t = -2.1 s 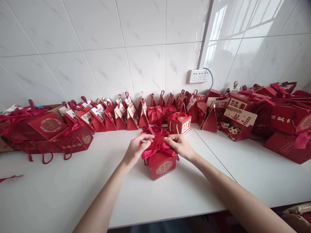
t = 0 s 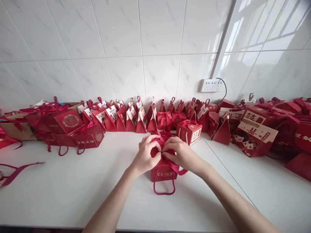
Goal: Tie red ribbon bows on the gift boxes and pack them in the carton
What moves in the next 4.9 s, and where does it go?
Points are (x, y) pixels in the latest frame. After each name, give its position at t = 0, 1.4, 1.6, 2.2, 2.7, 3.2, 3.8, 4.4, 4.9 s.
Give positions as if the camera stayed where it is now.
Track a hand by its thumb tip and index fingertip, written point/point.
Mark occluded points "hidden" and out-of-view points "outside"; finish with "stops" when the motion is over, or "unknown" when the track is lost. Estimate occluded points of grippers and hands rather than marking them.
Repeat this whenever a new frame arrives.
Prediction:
red gift box with gold emblem and ribbon bow: (163, 165) (165, 166) (164, 167) (168, 171) (169, 167) (169, 167) (164, 169) (163, 170) (164, 164)
left hand: (158, 153)/(160, 154) (163, 155)/(164, 154) (164, 152)/(163, 154) (165, 152)/(164, 154) (166, 155)/(164, 155) (162, 147)/(159, 150) (130, 132)/(128, 134) (118, 131)/(119, 129) (149, 102)/(152, 108)
right hand: (164, 152)/(163, 155) (166, 151)/(167, 156) (165, 152)/(165, 155) (169, 156)/(169, 158) (168, 154)/(171, 153) (168, 153)/(172, 153) (173, 144)/(174, 151) (191, 125)/(187, 135) (211, 81)/(199, 98)

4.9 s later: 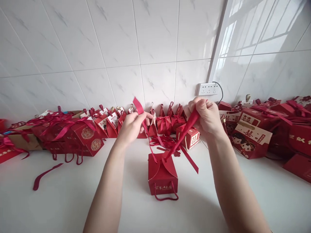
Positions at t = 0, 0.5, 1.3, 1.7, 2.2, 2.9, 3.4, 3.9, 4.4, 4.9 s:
red gift box with gold emblem and ribbon bow: (163, 174) (161, 164) (159, 168) (156, 168) (155, 170) (158, 165) (159, 167) (157, 169) (156, 171) (158, 172)
left hand: (148, 114)/(151, 119) (168, 122)/(176, 139) (144, 115)/(144, 128) (137, 130)/(124, 148) (153, 115)/(144, 133) (162, 118)/(158, 121) (166, 125)/(165, 135) (152, 112)/(159, 119) (154, 113)/(162, 119) (157, 121)/(163, 132)
right hand: (200, 99)/(193, 110) (171, 110)/(170, 110) (173, 116)/(177, 122) (191, 139)/(196, 148) (172, 111)/(172, 115) (164, 116)/(163, 121) (161, 120)/(167, 114) (163, 128)/(161, 129) (161, 134)/(161, 136) (162, 132)/(159, 128)

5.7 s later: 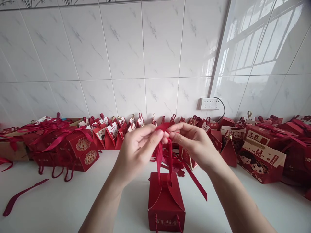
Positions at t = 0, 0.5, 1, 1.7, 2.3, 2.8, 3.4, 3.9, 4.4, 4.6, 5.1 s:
red gift box with gold emblem and ribbon bow: (166, 202) (166, 204) (166, 199) (166, 209) (167, 210) (163, 213) (162, 213) outside outside outside outside
left hand: (162, 131)/(166, 139) (122, 158)/(126, 158) (117, 187)/(118, 183) (153, 193)/(145, 201) (150, 191)/(136, 201) (151, 193)/(137, 200) (145, 190)/(140, 200) (144, 207)/(146, 216) outside outside outside
right hand: (170, 133)/(167, 132) (209, 155)/(210, 152) (230, 197)/(230, 195) (178, 184)/(187, 199) (191, 196)/(191, 199) unknown

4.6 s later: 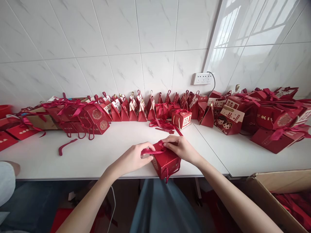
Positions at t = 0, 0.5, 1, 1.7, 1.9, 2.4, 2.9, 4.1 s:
left hand: (154, 156)/(153, 154) (156, 151)/(152, 156) (158, 143)/(162, 149) (158, 141)/(160, 141) (160, 147)/(159, 151) (162, 143)/(163, 150) (160, 141)/(161, 150) (155, 149)/(154, 157)
right hand: (164, 144)/(160, 145) (162, 145)/(161, 145) (163, 145)/(161, 146) (163, 144)/(167, 138) (164, 143)/(167, 139) (165, 142)/(165, 142) (166, 147)/(164, 150) (179, 144)/(184, 158)

